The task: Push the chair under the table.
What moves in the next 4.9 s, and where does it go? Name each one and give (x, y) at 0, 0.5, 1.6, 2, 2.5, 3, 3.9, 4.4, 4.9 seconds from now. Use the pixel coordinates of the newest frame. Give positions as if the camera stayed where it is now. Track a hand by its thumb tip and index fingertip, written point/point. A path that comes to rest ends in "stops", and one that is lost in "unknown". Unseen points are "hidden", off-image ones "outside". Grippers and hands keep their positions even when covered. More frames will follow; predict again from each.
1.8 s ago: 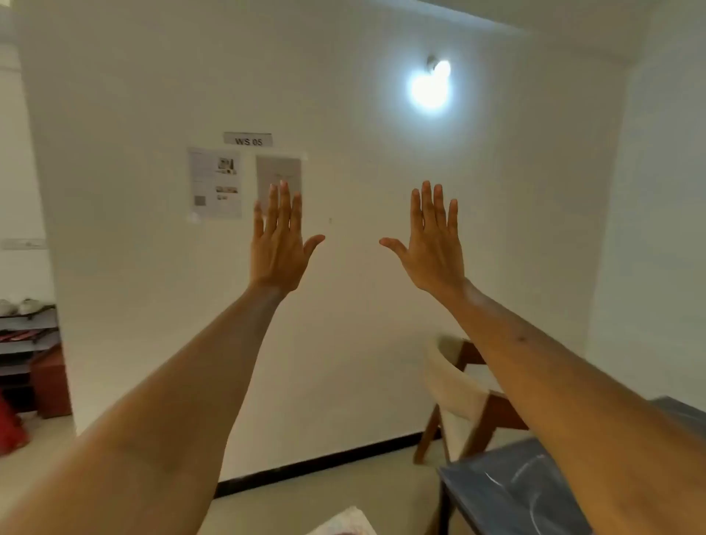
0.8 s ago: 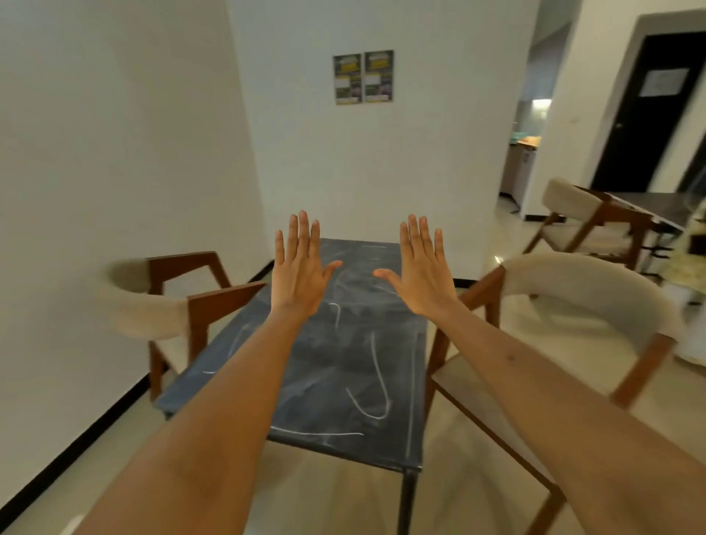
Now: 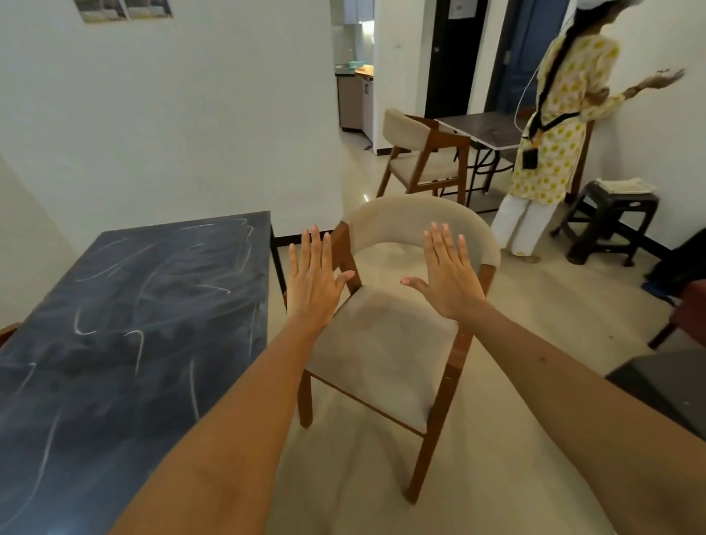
wooden armchair with beige upholstery: (392, 329) (392, 329) (416, 299) (409, 303) (386, 303) (381, 315) (377, 323) (371, 319) (370, 320)
left hand: (351, 269)/(323, 232) (415, 239)/(391, 215) (470, 326)/(463, 325) (468, 341)/(455, 337) (378, 341)/(376, 343) (384, 321)/(367, 331) (392, 328)/(374, 339) (430, 299)/(427, 321) (433, 300)/(439, 323)
right hand: (404, 275)/(429, 229) (437, 232)/(453, 198) (467, 235)/(476, 223) (475, 244)/(483, 241) (457, 268)/(469, 273) (436, 232)/(435, 234) (382, 225)/(367, 211) (375, 219)/(372, 216) (379, 222)/(375, 218)

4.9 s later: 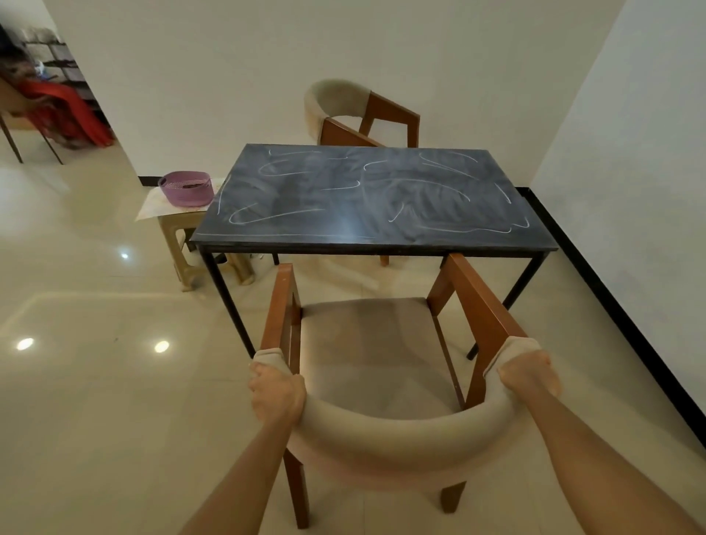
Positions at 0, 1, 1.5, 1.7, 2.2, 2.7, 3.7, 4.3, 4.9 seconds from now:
wooden armchair with beige upholstery: (386, 381) (379, 370) (376, 364) (376, 366) (369, 377) (368, 342) (368, 342) hidden hidden

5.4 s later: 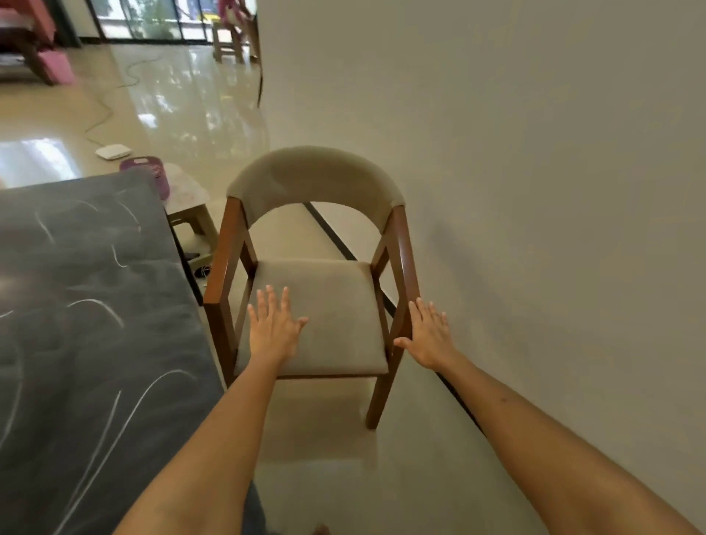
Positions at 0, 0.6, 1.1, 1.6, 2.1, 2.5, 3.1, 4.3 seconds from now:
wooden armchair with beige upholstery: (314, 292) (314, 292) (311, 292) (315, 297) (316, 289) (321, 275) (329, 283) (327, 294)
left hand: (304, 313)/(282, 285) (273, 265)/(254, 242) (238, 273)/(218, 247) (218, 288)/(205, 267) (227, 297)/(209, 261) (242, 280)/(224, 247) (247, 276)/(234, 242) (413, 265)/(387, 255)
right hand: (395, 335)/(415, 298) (393, 259)/(405, 235) (395, 265)/(410, 237) (397, 280)/(414, 266) (395, 267)/(409, 261) (398, 250)/(410, 241) (412, 259)/(425, 255) (422, 223)/(441, 217)

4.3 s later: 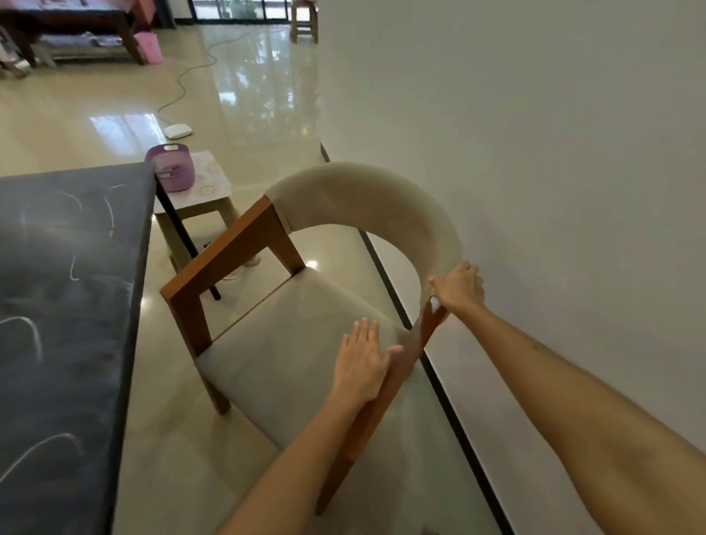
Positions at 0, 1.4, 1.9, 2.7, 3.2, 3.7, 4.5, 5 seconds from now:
wooden armchair with beige upholstery: (314, 331) (320, 337) (303, 339) (315, 323) (316, 327) (313, 296) (296, 287) (286, 283)
left hand: (399, 342)/(372, 316) (379, 408)/(366, 368) (297, 420)/(279, 382) (252, 425)/(228, 405) (261, 422)/(235, 410) (264, 404)/(240, 431) (250, 389)/(258, 399) (227, 379)/(232, 387)
right hand: (431, 276)/(463, 269) (434, 300)/(459, 294) (374, 334)/(407, 333) (349, 352)/(354, 339) (336, 325)/(348, 322) (273, 225)/(250, 219) (263, 212)/(256, 198) (253, 209)/(250, 196)

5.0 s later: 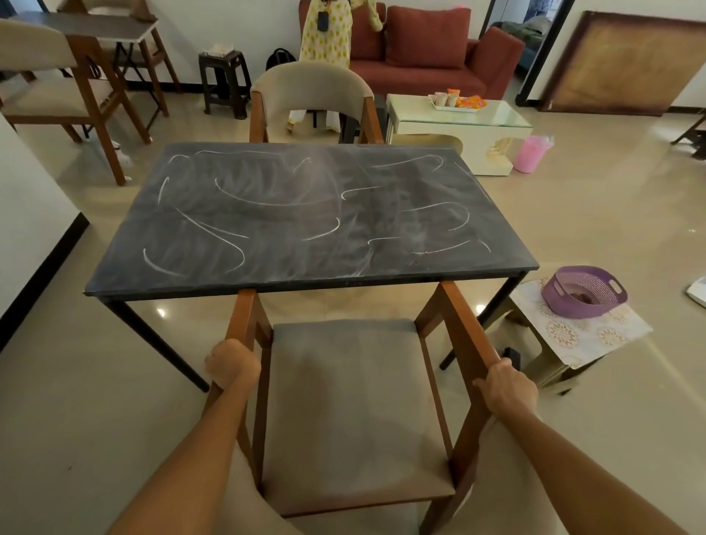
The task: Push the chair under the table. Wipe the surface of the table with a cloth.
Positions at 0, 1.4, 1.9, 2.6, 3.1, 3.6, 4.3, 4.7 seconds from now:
wooden armchair with beige upholstery: (355, 425) (352, 428) (346, 428) (343, 418) (341, 419) (509, 318) stops
left hand: (247, 357)/(237, 362) (236, 368)/(204, 357) (224, 372)/(193, 361) (224, 362)/(198, 357) (225, 366)/(197, 357) (300, 349)/(287, 323) (550, 303)/(520, 281) (610, 291)/(581, 269)
right hand: (475, 380)/(497, 374) (474, 376)/(491, 372) (465, 376)/(482, 372) (459, 362)/(477, 358) (457, 365)/(475, 362) (451, 348)/(472, 323) (598, 327)/(607, 301) (647, 308)/(651, 284)

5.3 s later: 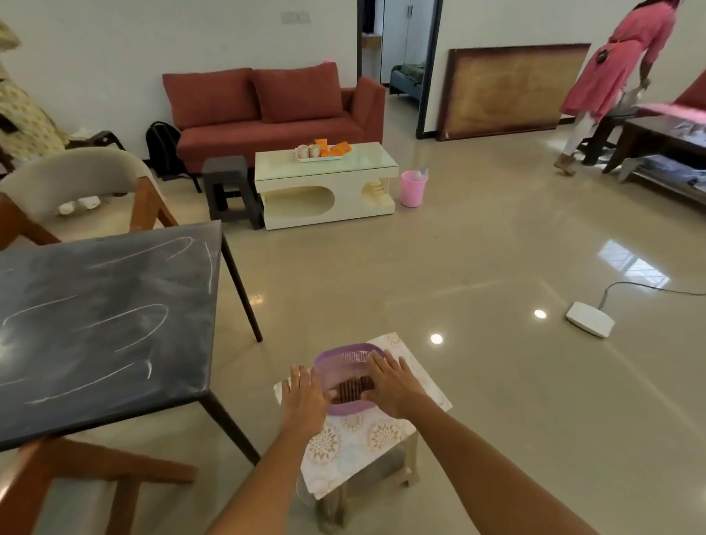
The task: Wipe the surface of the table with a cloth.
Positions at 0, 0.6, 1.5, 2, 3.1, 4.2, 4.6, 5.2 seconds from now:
brown checkered cloth: (351, 389) (351, 389) (351, 389) (349, 366) (284, 228) (88, 276) (8, 318) outside
left hand: (328, 388)/(312, 363) (379, 373)/(350, 369) (348, 388)/(327, 388) (352, 373)/(334, 374) (281, 237)/(269, 236) (45, 285)/(35, 274) outside outside
right hand: (362, 389)/(368, 352) (396, 354)/(378, 334) (346, 388)/(338, 383) (348, 355)/(343, 360) (288, 217)/(276, 219) (76, 265)/(70, 273) outside outside

